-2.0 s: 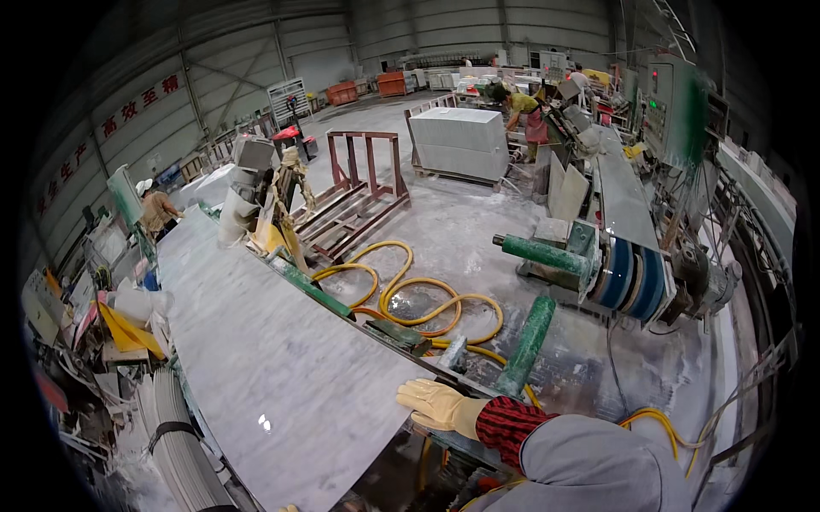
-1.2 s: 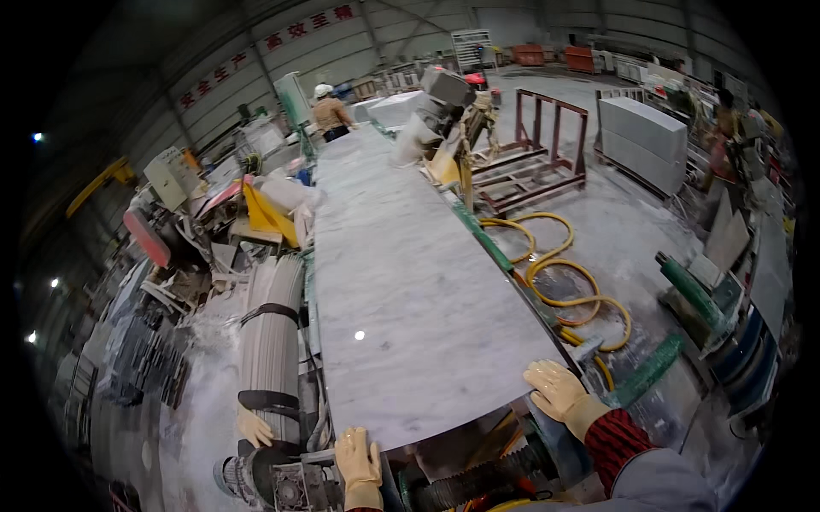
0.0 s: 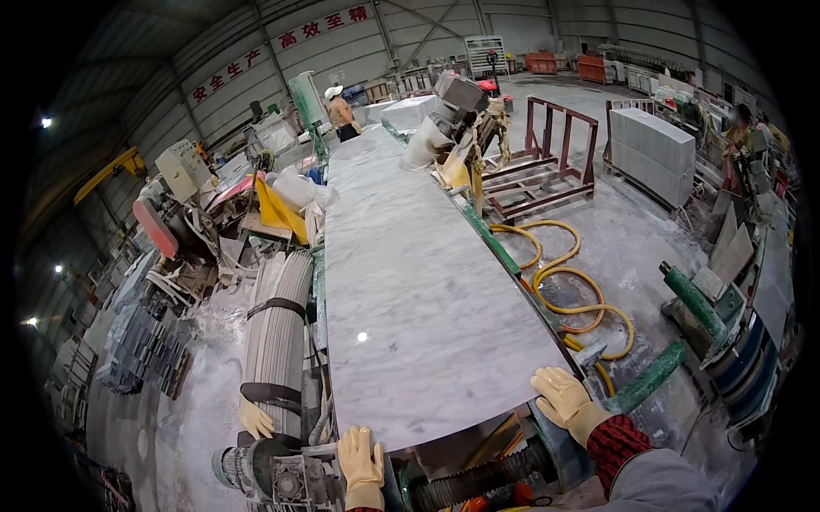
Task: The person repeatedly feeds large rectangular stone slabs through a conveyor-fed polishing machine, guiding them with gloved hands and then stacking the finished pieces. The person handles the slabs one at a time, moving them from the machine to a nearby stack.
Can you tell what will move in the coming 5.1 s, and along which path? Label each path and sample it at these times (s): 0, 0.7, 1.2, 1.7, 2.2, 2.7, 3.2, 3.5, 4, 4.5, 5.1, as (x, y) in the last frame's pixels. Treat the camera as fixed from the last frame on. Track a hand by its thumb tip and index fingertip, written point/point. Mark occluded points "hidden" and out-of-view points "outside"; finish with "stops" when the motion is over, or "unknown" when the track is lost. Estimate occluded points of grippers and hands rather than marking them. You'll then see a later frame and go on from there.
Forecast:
rectangular white marble slab: (434, 375) (437, 378) (437, 380) (437, 383) (437, 385) (436, 385) (438, 387) (438, 388) (439, 390) (440, 393) (443, 397)
left hand: (379, 447)/(365, 430) (378, 450)/(365, 433) (378, 451)/(365, 435) (381, 452)/(368, 438) (381, 453)/(367, 438) (380, 456)/(366, 440) (381, 458)/(367, 441) (380, 459)/(367, 443) (380, 461)/(367, 445) stops
right hand: (540, 402)/(536, 382) (541, 405)/(537, 384) (542, 406)/(539, 386) (544, 408)/(541, 388) (544, 409)/(540, 388) (545, 410)/(542, 391) (547, 413)/(543, 392) (547, 414)/(544, 394) (548, 415)/(545, 395) stops

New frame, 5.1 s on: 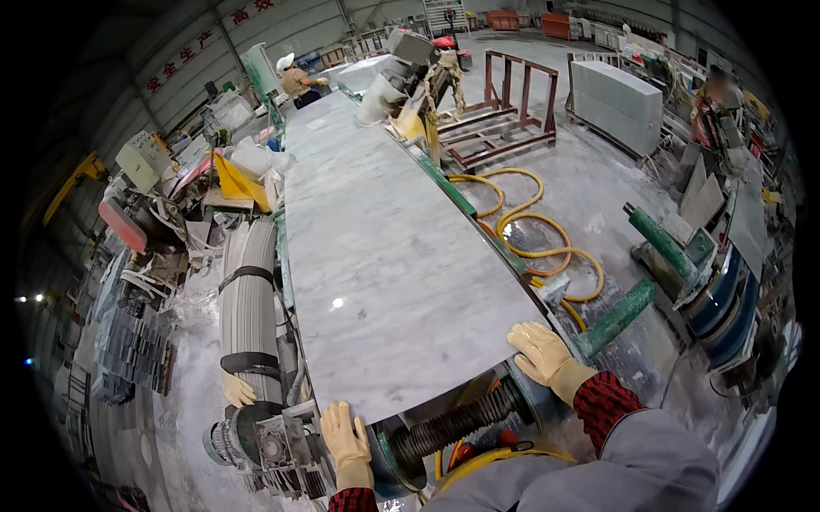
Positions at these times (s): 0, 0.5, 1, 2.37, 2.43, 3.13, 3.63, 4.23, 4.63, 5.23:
rectangular white marble slab: (409, 342) (412, 342) (412, 344) (419, 348) (418, 349) (418, 351) (420, 354) (420, 357) (422, 365) (417, 356)
left hand: (357, 420)/(343, 405) (355, 422)/(342, 408) (355, 424)/(343, 409) (350, 430)/(342, 415) (350, 431)/(342, 416) (353, 435)/(344, 420) (353, 437)/(344, 422) (354, 439)/(344, 423) (362, 408)/(342, 392) (367, 403)/(347, 387)
right hand: (519, 358)/(513, 337) (519, 361)/(513, 339) (521, 362)/(515, 340) (524, 367)/(520, 348) (524, 368)/(520, 348) (526, 371)/(522, 351) (526, 374)/(521, 353) (528, 376)/(524, 354) (510, 333)/(508, 309) (493, 305)/(490, 282)

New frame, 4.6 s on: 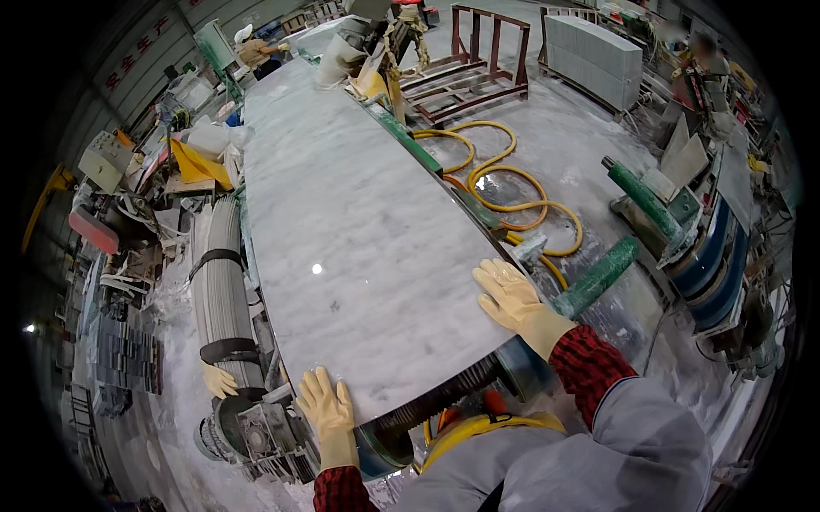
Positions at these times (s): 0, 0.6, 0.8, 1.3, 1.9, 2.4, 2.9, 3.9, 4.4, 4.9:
rectangular white marble slab: (395, 338) (389, 328) (381, 324) (402, 327) (412, 329) (456, 370) (460, 367) (676, 274) (686, 310) (696, 290)
left hand: (339, 387)/(318, 372) (344, 381)/(322, 366) (344, 378)/(322, 364) (348, 408)/(330, 389) (344, 417)/(328, 400) (356, 435)/(338, 412) (365, 359)/(352, 354) (613, 286)/(596, 297) (661, 294)/(644, 301) (662, 286)/(653, 280)
right hand: (484, 298)/(481, 273) (465, 268)/(460, 244) (483, 296)/(481, 271) (463, 404)/(462, 384) (418, 371)/(417, 375) (460, 422)/(459, 433) (458, 426)/(454, 417) (703, 301)/(693, 302) (697, 335)/(695, 329) (712, 335)/(715, 318)

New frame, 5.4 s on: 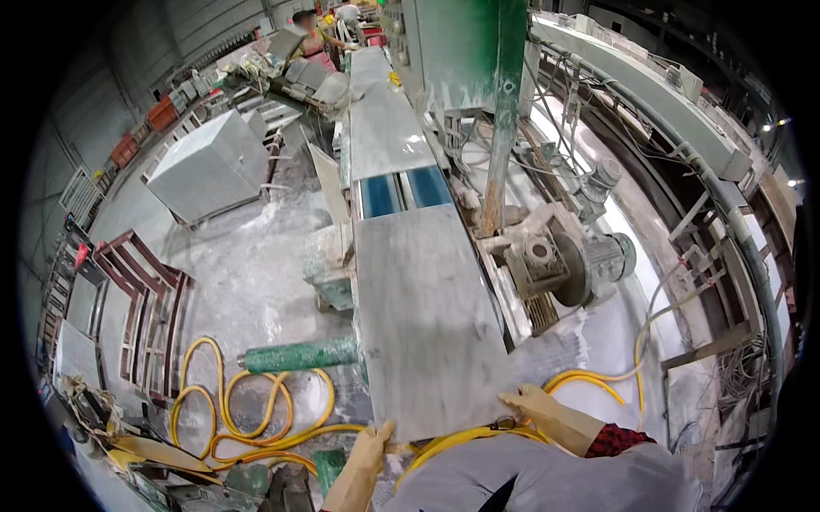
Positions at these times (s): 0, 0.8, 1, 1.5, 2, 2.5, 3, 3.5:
rectangular white marble slab: (425, 311) (417, 259) (416, 251) (415, 249) (415, 244) (416, 238) (409, 229) (405, 232)
left hand: (389, 419)/(395, 424) (384, 361)/(403, 373) (386, 352)/(403, 365) (387, 346)/(402, 358) (385, 342)/(400, 349) (393, 332)/(409, 348) (358, 439)/(381, 439) (398, 506)/(415, 494)
right hand: (498, 398)/(497, 399) (476, 339)/(462, 361) (479, 328)/(462, 352) (479, 323)/(464, 348) (476, 317)/(462, 342) (486, 308)/(470, 329) (404, 310)/(392, 297) (436, 289)/(420, 284)

